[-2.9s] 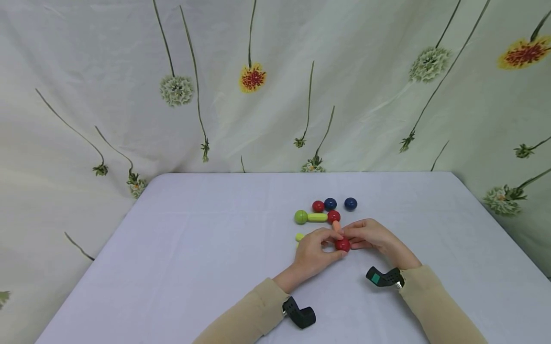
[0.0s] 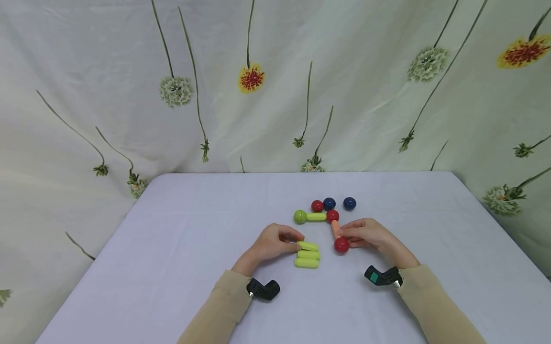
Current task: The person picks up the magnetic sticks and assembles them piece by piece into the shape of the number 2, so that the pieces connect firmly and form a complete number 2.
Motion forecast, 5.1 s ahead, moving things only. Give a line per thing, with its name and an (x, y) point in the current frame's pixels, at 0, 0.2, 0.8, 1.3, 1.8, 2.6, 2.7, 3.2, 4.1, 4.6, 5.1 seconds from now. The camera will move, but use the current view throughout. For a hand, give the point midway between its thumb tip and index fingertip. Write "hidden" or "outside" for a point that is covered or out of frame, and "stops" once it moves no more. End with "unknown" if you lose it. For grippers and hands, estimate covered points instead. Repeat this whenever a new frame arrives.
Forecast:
lime green magnetic stick: (308, 247) (309, 249) (313, 254) (316, 250) (319, 249) stops
lime green magnetic stick: (307, 263) (308, 266) (309, 274) stops
left hand: (292, 243) (293, 245) (296, 251) (299, 248) (301, 247) (303, 247) stops

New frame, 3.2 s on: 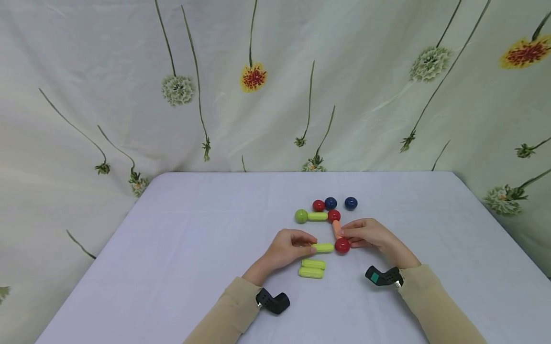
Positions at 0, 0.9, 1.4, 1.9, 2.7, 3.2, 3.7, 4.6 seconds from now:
left hand: (305, 245) (306, 244) (306, 244) (306, 243) (301, 211) (305, 199) (310, 201) (303, 199)
right hand: (328, 230) (328, 231) (332, 242) stops

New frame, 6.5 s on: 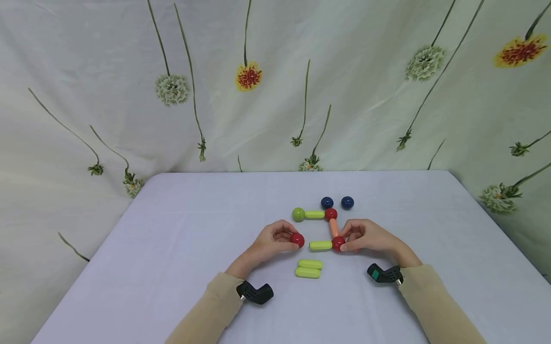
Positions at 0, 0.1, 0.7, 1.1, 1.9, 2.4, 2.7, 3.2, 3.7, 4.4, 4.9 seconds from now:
right hand: (329, 242) (329, 242) (329, 243) (329, 242) (329, 242) (329, 241) (329, 239) (325, 236) (311, 247) (299, 261) (297, 269)

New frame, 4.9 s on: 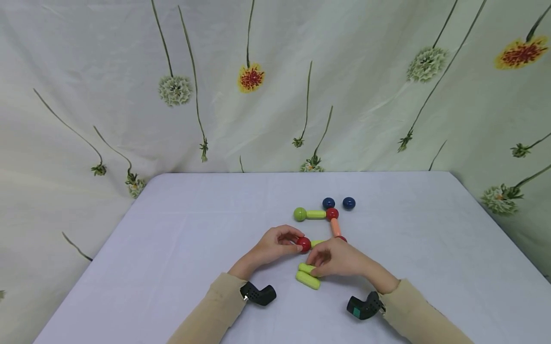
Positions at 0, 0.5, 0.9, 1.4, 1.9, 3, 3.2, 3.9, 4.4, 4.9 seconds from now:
right hand: (299, 269) (300, 264) (300, 261) (299, 260) (300, 259) (297, 259) (297, 259) (294, 260) (306, 244) (329, 214)

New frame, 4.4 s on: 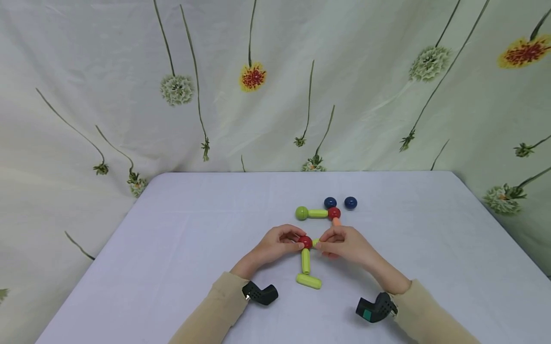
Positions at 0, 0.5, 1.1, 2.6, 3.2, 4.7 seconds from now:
dark blue magnetic ball: (350, 203) (350, 203) (350, 203) (350, 205) (352, 209) (325, 244)
right hand: (308, 244) (331, 214) (340, 204) (339, 204) (339, 208) (313, 245)

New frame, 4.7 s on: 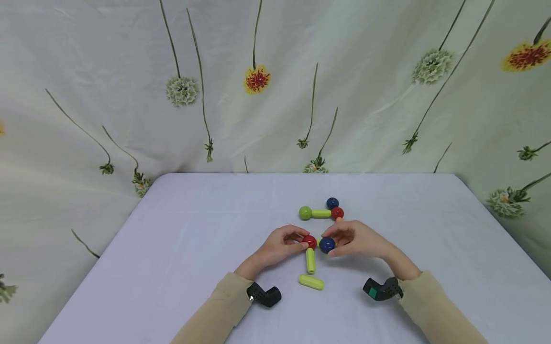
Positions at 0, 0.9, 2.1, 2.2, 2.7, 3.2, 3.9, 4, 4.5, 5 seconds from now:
lime green magnetic stick: (311, 282) (311, 282) (306, 287) (306, 287) (303, 289) stops
dark blue magnetic ball: (327, 245) (322, 268) (317, 279) (316, 279) stops
right hand: (315, 246) (312, 267) (306, 277) (306, 277) (304, 278) (302, 278) (296, 280) (295, 281) (296, 286) (294, 295)

